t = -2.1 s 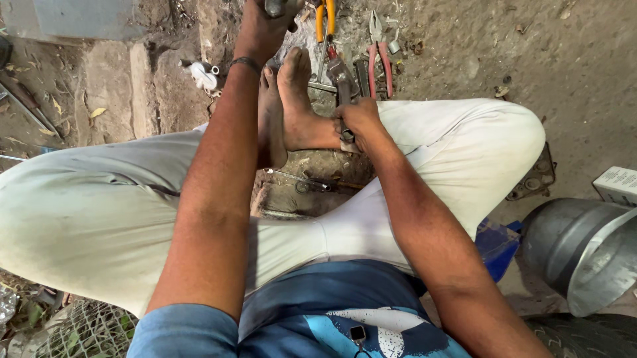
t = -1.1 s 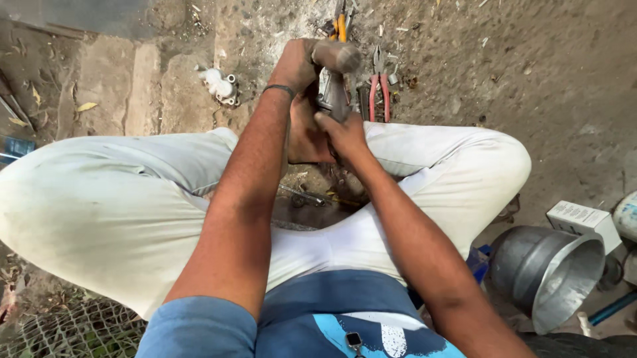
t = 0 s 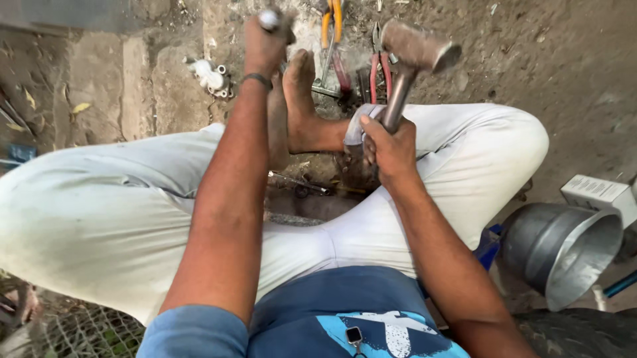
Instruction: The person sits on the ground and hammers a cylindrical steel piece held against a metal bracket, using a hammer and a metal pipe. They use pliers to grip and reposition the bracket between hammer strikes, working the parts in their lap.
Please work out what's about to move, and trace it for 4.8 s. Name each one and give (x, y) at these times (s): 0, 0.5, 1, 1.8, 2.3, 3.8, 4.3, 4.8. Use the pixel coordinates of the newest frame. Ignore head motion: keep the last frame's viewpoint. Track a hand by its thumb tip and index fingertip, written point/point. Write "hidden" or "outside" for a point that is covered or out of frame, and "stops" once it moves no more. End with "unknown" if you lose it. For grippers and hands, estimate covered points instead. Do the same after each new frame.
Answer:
steel-handled hammer: (404, 80) (387, 73) (375, 72) (350, 69) (323, 61) (311, 58) (369, 18) outside
cylindrical steel punch: (269, 21) (262, 18) (255, 16) (246, 42) (262, 43) hidden (296, 33) (297, 33)
right hand: (367, 120)/(374, 134) (355, 106)/(366, 122) (349, 109)/(359, 122) (328, 108)/(344, 116) (308, 96)/(322, 91) (318, 77)/(332, 68) (425, 65)/(440, 13) (398, 39)/(431, 37)

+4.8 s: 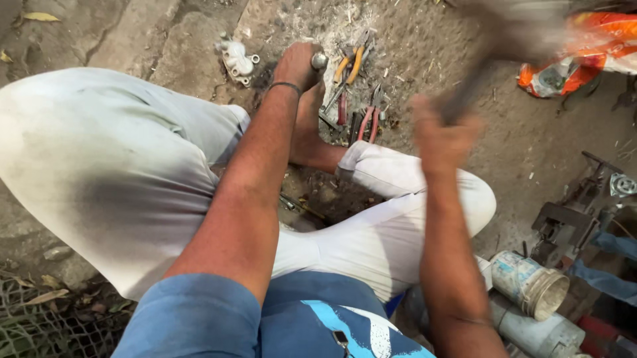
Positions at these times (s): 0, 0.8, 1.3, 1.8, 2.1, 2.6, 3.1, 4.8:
steel-handled hammer: (480, 72) (593, 124) (372, 97) (379, 112) (378, 115) (371, 121) (364, 123) (358, 121)
cylindrical steel punch: (318, 62) (318, 58) (308, 54) (280, 44) (260, 32) hidden hidden hidden
blue metal chisel: hidden hidden hidden hidden hidden (285, 36) (289, 59) hidden
left hand: (322, 65)/(322, 61) (322, 66)/(323, 56) (321, 53)/(319, 48) (300, 32)/(299, 32) (274, 14)/(277, 25) (297, 42)/(299, 28) (300, 65)/(299, 52) unknown
right hand: (418, 104)/(437, 113) (509, 105)/(510, 117) (355, 142)/(363, 146) (354, 141)/(359, 150) (353, 141)/(358, 150) (349, 145)/(353, 155) (344, 149)/(348, 159) (340, 150)/(344, 160)

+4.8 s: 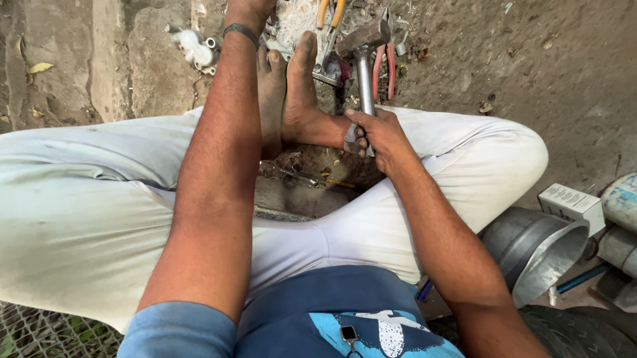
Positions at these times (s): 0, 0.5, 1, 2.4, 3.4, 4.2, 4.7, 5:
steel-handled hammer: (364, 70) (363, 70) (361, 72) (356, 74) (356, 73) (355, 75) (354, 79) (351, 81)
small metal bracket: hidden hidden hidden (289, 40) (285, 48) (285, 31) (289, 21) (289, 21)

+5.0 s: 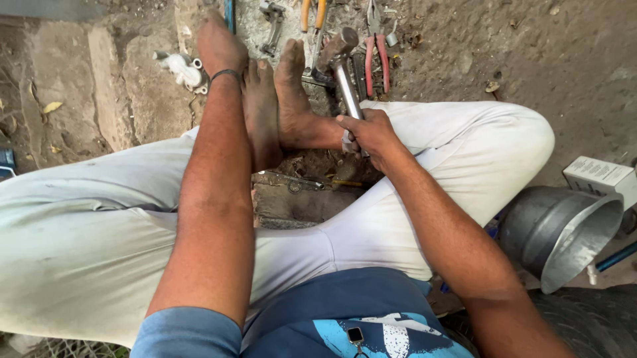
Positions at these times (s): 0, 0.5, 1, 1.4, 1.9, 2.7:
steel-handled hammer: (343, 80) (320, 69) (347, 80) (348, 79) (355, 75) (341, 61)
blue metal chisel: (229, 14) (234, 23) (222, 16) (230, 17) (235, 25) outside
left hand: (229, 27)/(220, 12) (229, 41)/(224, 34) (232, 33)/(233, 28) (248, 25)/(244, 26) (253, 17)/(247, 30) outside
right hand: (339, 118)/(345, 127) (311, 110)/(323, 115) (337, 98)/(340, 111) (342, 98)/(344, 113) (352, 93)/(351, 106) (336, 86)/(353, 87)

